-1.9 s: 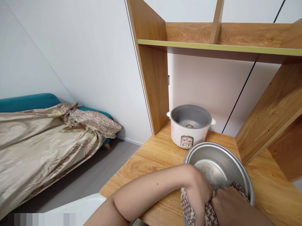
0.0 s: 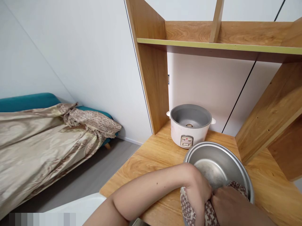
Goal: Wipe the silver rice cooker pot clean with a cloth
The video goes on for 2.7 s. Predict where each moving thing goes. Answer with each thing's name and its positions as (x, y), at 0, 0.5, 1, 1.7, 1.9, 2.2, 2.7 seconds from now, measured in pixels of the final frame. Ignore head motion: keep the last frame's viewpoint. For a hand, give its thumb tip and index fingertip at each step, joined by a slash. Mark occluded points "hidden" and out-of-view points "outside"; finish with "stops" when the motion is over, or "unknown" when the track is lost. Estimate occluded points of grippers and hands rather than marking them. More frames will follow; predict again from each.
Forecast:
left hand: (192, 223)/(195, 204) (191, 221)/(195, 204) (198, 223)/(196, 205) (194, 225)/(198, 207) outside/(197, 206) outside/(197, 207) (196, 224)/(197, 204)
right hand: (205, 215)/(215, 223) (210, 212)/(214, 222) (212, 216)/(212, 225) (211, 213)/(216, 221) (212, 212)/(216, 218) (215, 209)/(217, 217) (213, 216)/outside

